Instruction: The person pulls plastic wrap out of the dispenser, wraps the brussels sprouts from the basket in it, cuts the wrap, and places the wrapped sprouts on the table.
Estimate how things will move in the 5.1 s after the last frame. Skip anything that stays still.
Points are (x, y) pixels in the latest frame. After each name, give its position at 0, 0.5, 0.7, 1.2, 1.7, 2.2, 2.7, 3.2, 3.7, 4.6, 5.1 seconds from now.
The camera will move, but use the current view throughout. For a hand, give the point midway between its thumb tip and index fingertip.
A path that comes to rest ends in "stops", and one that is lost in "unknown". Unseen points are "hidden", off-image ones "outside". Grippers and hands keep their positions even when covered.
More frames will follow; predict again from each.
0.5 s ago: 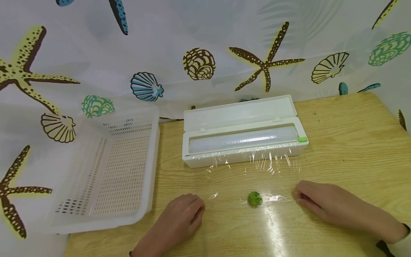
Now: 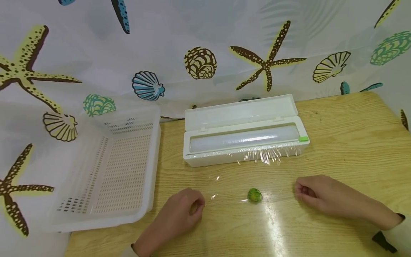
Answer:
green brussels sprout: (255, 195) (254, 193) (255, 192) (255, 192) (255, 192) (255, 192) (255, 193) (255, 193) (254, 190) (254, 185) (255, 181)
clear plastic wrap sheet: (250, 179) (250, 178) (250, 177) (250, 177) (250, 178) (250, 178) (249, 178) (250, 176) (249, 173) (251, 168) (252, 166)
left hand: (192, 199) (193, 194) (194, 192) (195, 190) (194, 191) (217, 191) (234, 186) (237, 187) (237, 184) (240, 179) (238, 174)
right hand: (278, 189) (276, 185) (277, 184) (276, 180) (276, 179) (253, 186) (243, 188) (241, 187) (239, 184) (240, 177) (240, 176)

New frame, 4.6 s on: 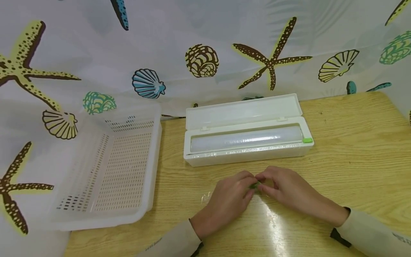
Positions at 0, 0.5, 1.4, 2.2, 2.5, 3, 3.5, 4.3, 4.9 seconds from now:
green brussels sprout: (255, 186) (256, 182) (254, 179) (256, 175) (257, 176) (257, 176) hidden hidden hidden
clear plastic wrap sheet: (252, 171) (254, 169) (252, 168) (256, 167) (256, 168) (257, 167) (280, 176) stops
left hand: (241, 180) (239, 175) (237, 174) (238, 170) (236, 170) (238, 172) (252, 167) (274, 143) (285, 139)
right hand: (241, 178) (242, 177) (239, 173) (276, 141) (280, 137) (279, 135) (275, 137) (274, 138) (278, 139)

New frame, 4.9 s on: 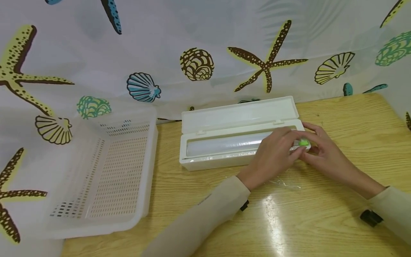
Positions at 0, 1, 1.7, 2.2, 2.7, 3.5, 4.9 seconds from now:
green slide cutter tab: (304, 143) (303, 143) (302, 143) (301, 143) (299, 143) (292, 144) (280, 146)
left hand: (282, 142) (281, 142) (278, 143) (278, 142) (276, 143) (270, 144) (259, 146)

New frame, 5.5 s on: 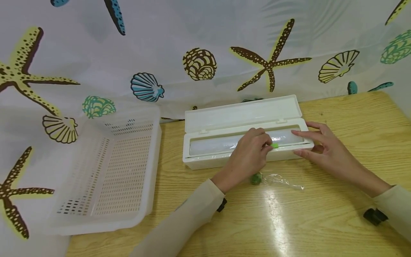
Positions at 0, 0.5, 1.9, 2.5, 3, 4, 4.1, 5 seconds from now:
green slide cutter tab: (275, 146) (265, 147) (245, 150) (233, 150) (227, 151) (219, 152) (217, 152) (213, 153)
left hand: (255, 146) (247, 148) (229, 150) (218, 150) (212, 152) (205, 152) (204, 152) (200, 152)

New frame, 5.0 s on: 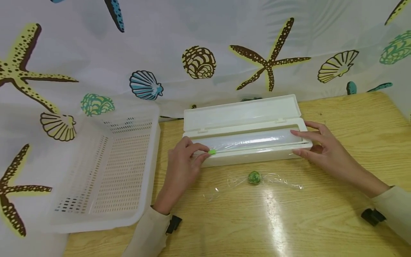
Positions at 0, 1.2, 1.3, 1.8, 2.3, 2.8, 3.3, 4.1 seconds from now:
green slide cutter tab: (212, 152) (210, 152) (208, 152) (200, 153) (194, 154) (191, 154) (185, 155) (187, 155)
left hand: (199, 151) (201, 152) (200, 152) (192, 152) (185, 152) (183, 154) (179, 153) (190, 161)

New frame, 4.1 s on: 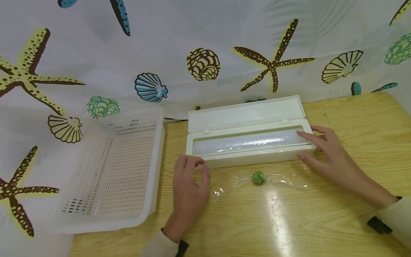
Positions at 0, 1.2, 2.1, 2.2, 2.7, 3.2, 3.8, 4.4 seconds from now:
left hand: (195, 162) (243, 173) (243, 174) (243, 174) (243, 176) stops
right hand: (279, 142) (246, 173) (243, 175) (243, 175) (242, 177) stops

